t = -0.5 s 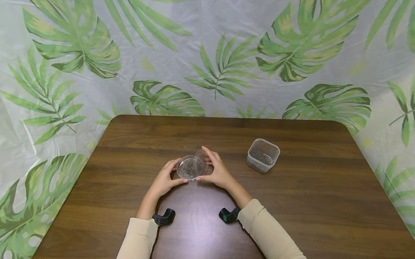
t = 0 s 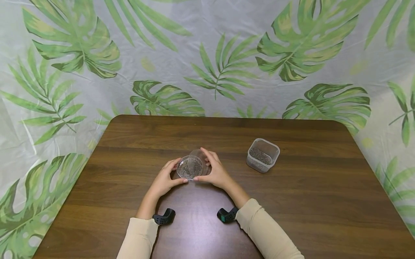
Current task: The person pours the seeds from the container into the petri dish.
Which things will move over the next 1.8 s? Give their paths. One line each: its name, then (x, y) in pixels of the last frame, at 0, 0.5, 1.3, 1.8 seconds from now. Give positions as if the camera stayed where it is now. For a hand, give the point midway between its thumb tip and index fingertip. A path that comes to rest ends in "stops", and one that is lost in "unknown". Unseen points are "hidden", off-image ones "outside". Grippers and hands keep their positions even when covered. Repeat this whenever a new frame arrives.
clear petri dish lid: (198, 163) (194, 164) (191, 165) (190, 166)

